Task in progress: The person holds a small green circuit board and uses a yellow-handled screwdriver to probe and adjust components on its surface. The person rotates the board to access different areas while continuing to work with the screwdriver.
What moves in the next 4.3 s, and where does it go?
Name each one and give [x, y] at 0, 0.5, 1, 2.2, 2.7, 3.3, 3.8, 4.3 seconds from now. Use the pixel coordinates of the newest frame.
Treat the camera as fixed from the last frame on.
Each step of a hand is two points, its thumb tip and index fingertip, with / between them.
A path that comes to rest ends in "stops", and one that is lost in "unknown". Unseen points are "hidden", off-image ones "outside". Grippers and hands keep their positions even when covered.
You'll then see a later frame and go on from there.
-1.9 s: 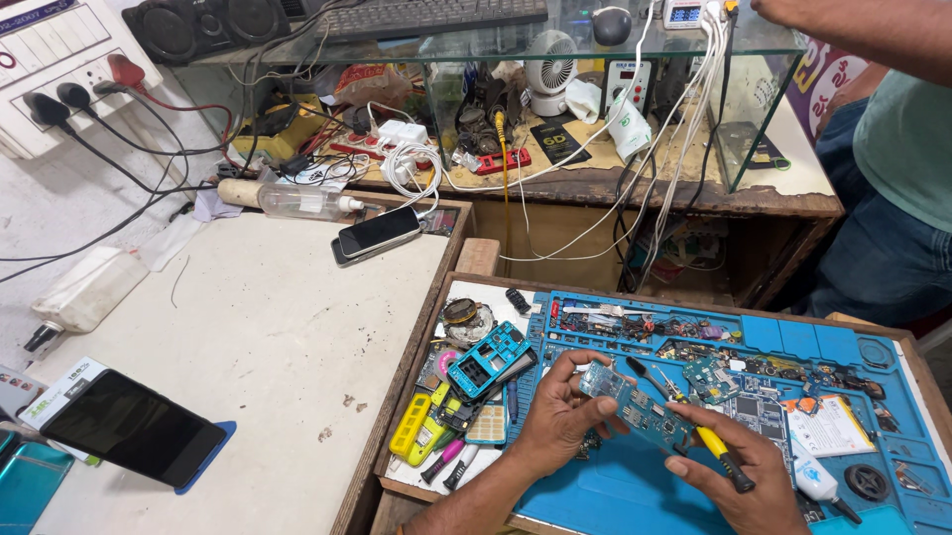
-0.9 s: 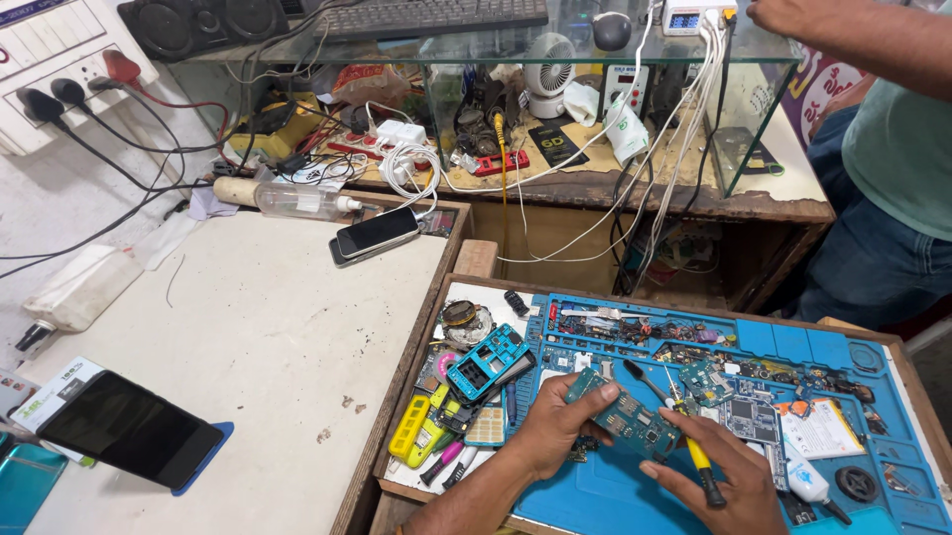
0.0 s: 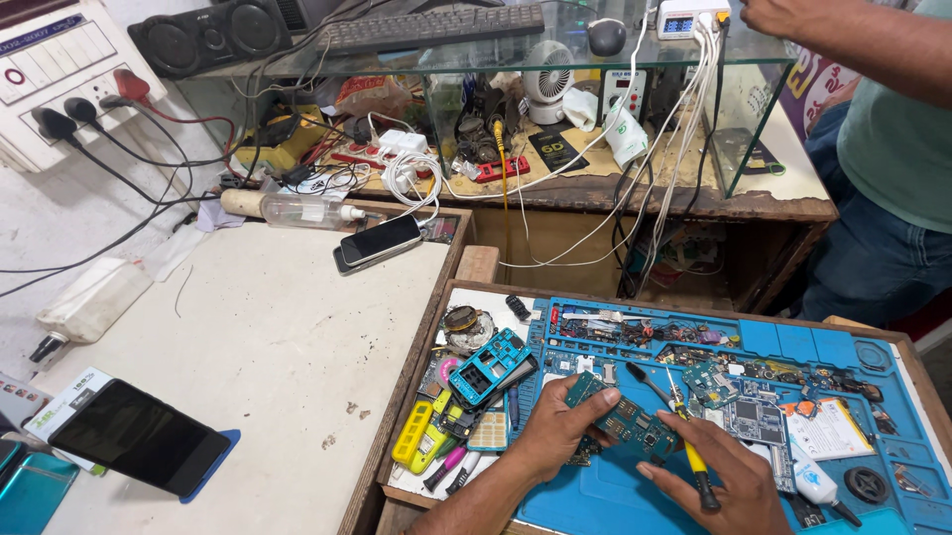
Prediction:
small green circuit board: [623, 418] [624, 417] [624, 415] [627, 418] [627, 420] [643, 402] stops
yellow-handled screwdriver: [690, 449] [691, 448] [696, 444] [697, 451] [700, 452] [715, 440] stops
right hand: [646, 472]/[661, 408] [648, 474]/[664, 413] [654, 467]/[670, 406] [650, 474]/[670, 409] [652, 474]/[672, 411] [665, 457]/[691, 399] stops

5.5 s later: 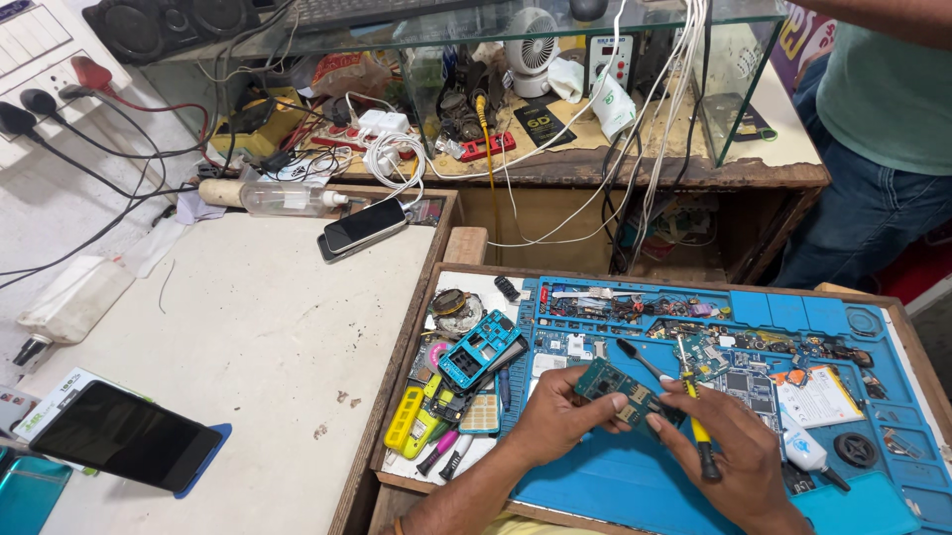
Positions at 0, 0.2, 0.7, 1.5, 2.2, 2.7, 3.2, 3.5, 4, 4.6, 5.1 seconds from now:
small green circuit board: [626, 395] [626, 403] [631, 403] [612, 373] [594, 360] [577, 359] [595, 372] [606, 384] [611, 387] [607, 382] [618, 394]
yellow-handled screwdriver: [698, 424] [693, 426] [692, 421] [702, 452] [703, 443] [701, 435] [704, 434] [708, 435] [705, 433] [732, 434] [706, 440]
left hand: [620, 400]/[625, 396] [627, 419]/[632, 406] [632, 435]/[639, 381] [615, 392]/[614, 341] [586, 363]/[591, 328] [556, 342]/[579, 310] [574, 350]/[607, 332] [584, 362]/[618, 358] [591, 365]/[625, 359] [585, 361]/[618, 360] [597, 372]/[629, 377]
right hand: [657, 425]/[669, 394] [659, 424]/[666, 403] [661, 421]/[660, 402] [675, 436]/[665, 406] [676, 426]/[665, 402] [674, 425]/[668, 397] [678, 424]/[678, 392] [679, 427]/[680, 395] [678, 425]/[674, 396] [704, 417]/[698, 390] [676, 431]/[674, 404]

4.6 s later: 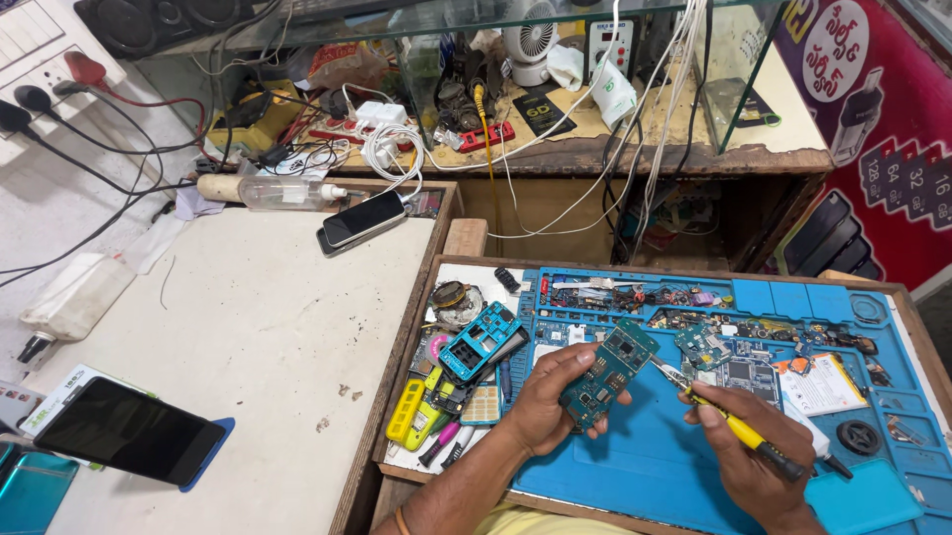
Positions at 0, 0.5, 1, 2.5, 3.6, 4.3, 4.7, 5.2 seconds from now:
yellow-handled screwdriver: [735, 427] [709, 433] [715, 435] [712, 422] [723, 416] [714, 424] [759, 396] [692, 411]
left hand: [586, 353]/[620, 352] [599, 365]/[631, 369] [602, 364]/[620, 369] [611, 372]/[623, 367] [582, 344]/[596, 340] [616, 372]/[617, 335] [613, 372]/[617, 350] [610, 365]/[610, 372]
right hand: [707, 409]/[701, 382] [679, 424]/[677, 396] [689, 423]/[683, 395] [683, 417]/[672, 391] [696, 406]/[687, 383] [683, 415]/[683, 387] [731, 384]/[722, 361] [661, 415]/[660, 386]

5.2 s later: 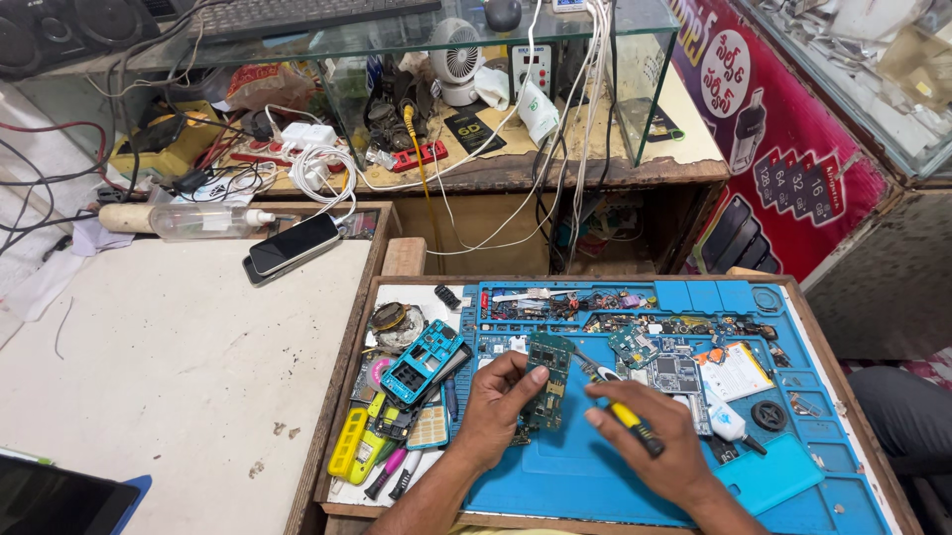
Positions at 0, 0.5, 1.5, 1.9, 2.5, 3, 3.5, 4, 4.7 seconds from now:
small green circuit board: [544, 386] [552, 385] [584, 389] [590, 394] [564, 369] [570, 365] [571, 363] [573, 363] [581, 367]
yellow-handled screwdriver: [620, 410] [600, 421] [655, 389] [657, 383] [681, 389] [622, 411] [621, 420] [622, 416] [613, 418]
left hand: [544, 374]/[544, 381] [552, 385]/[548, 377] [560, 395]/[563, 365] [578, 424]/[563, 365] [562, 399]/[542, 350] [563, 404]/[549, 349] [556, 400]/[544, 348] [556, 400]/[545, 341] [562, 405]/[555, 350]
right hand: [593, 418]/[590, 389] [579, 431]/[582, 414] [624, 379]/[620, 384] [629, 374]/[623, 377] [663, 373]/[643, 356] [604, 415]/[597, 382] [604, 426]/[591, 398] [609, 423]/[593, 398] [600, 424]/[586, 398]

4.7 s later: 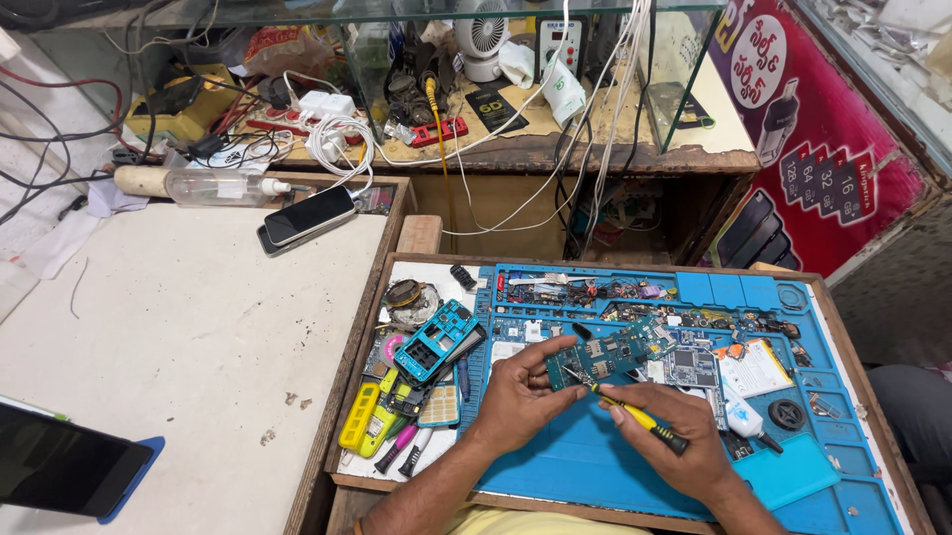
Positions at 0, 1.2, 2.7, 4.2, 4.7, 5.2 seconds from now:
small green circuit board: [601, 358] [579, 341] [557, 377] [556, 367] [551, 366] [561, 368]
left hand: [580, 395]/[576, 340] [569, 375]/[555, 324] [566, 364]/[562, 328] [555, 362]/[546, 324] [547, 352]/[541, 319] [556, 356]/[555, 328]

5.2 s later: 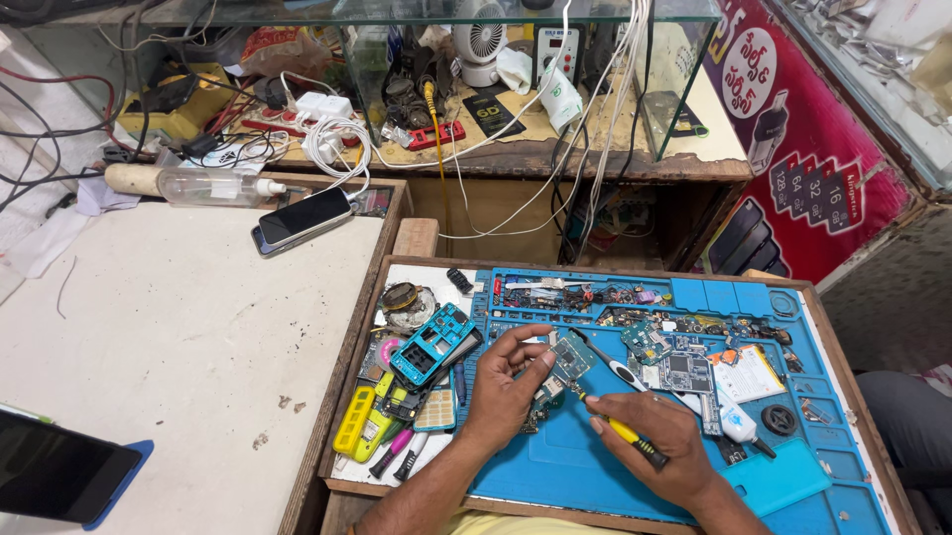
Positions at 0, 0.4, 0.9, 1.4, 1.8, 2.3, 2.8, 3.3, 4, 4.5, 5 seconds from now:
small green circuit board: [556, 372] [563, 377] [554, 372] [546, 369] [545, 371] [547, 383] [563, 392] [565, 415] [589, 386] [548, 408] [550, 411]
yellow-handled screwdriver: [617, 427] [623, 425] [627, 425] [646, 416] [629, 422] [629, 420] [645, 402] [630, 408] [656, 395] [624, 407] [617, 410]
left hand: [552, 359]/[551, 332] [556, 364]/[557, 336] [545, 353]/[546, 331] [541, 350]/[544, 336] [550, 361]/[545, 346] [560, 373]/[556, 359] [569, 384]/[565, 367] [576, 407]/[567, 396] [574, 419]/[595, 364] [534, 446]/[532, 381] [536, 452]/[535, 386]
right hand: [599, 428]/[594, 404] [601, 423]/[597, 397] [605, 419]/[601, 397] [625, 411]/[624, 389] [610, 420]/[605, 398] [611, 419]/[606, 397] [624, 401]/[619, 372] [601, 443]/[603, 383] [620, 419]/[633, 368] [594, 440]/[599, 380] [589, 447]/[592, 382]

